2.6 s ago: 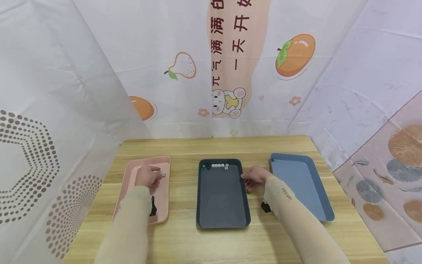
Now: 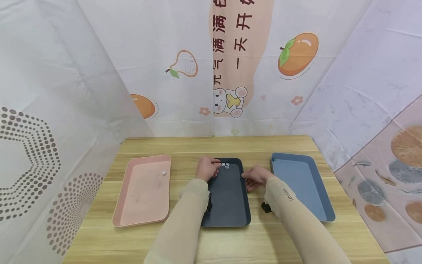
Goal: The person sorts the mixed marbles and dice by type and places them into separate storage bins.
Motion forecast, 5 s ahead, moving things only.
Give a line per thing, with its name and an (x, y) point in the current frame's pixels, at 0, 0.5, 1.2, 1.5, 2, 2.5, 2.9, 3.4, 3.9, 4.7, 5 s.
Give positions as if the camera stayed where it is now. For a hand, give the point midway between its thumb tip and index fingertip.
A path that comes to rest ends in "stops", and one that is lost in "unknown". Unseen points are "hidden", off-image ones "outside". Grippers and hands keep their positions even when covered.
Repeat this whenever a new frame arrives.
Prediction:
left hand: (220, 164) (224, 169) (227, 171) (226, 170) (227, 172) (227, 173) stops

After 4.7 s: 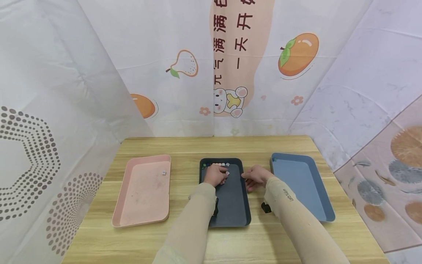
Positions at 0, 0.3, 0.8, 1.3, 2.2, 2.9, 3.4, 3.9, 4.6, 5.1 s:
small white die: (228, 173) (228, 174) (228, 173) (223, 167) (193, 154) (165, 160) (151, 167) (148, 170) (151, 173) (155, 174)
left hand: (227, 175) (228, 176) (228, 175) (223, 170) (191, 156) (162, 162) (148, 170) (146, 174) (148, 177) (152, 178)

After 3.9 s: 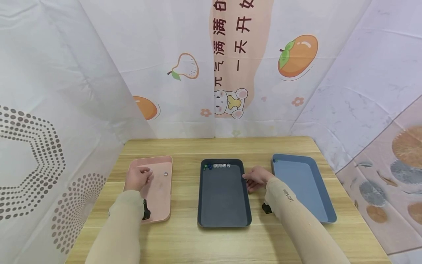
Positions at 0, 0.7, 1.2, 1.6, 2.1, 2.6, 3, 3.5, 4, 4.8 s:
small white die: (150, 171) (153, 173) (157, 175) (158, 175) stops
left hand: (148, 175) (150, 177) (154, 178) (156, 179) (157, 180) (156, 179) (153, 174) (166, 167) (186, 161) (205, 163)

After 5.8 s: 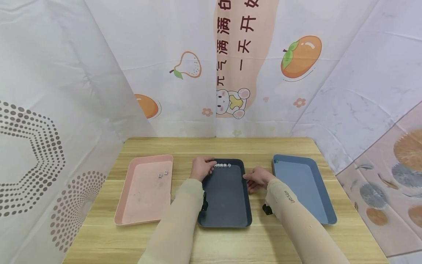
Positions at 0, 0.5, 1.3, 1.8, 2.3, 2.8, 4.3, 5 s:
small white die: (229, 165) (229, 165) (229, 165) (229, 165) (230, 166) (229, 167) (231, 170) (209, 157)
left hand: (214, 161) (218, 162) (226, 165) (228, 167) (229, 167) (229, 168) (231, 174) (207, 158)

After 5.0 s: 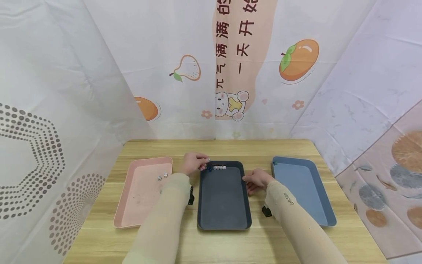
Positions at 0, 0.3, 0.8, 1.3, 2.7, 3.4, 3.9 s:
small white die: (208, 159) (192, 157) (169, 162) (159, 172) (156, 177) stops
left hand: (207, 161) (189, 158) (165, 164) (155, 174) (151, 181) (157, 166) (177, 156)

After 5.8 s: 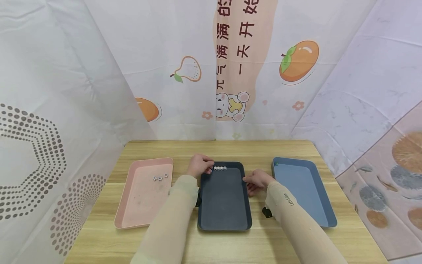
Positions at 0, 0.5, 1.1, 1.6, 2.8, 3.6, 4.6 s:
left hand: (212, 163) (215, 166) (219, 169) (222, 170) (225, 170) (228, 173) (228, 178)

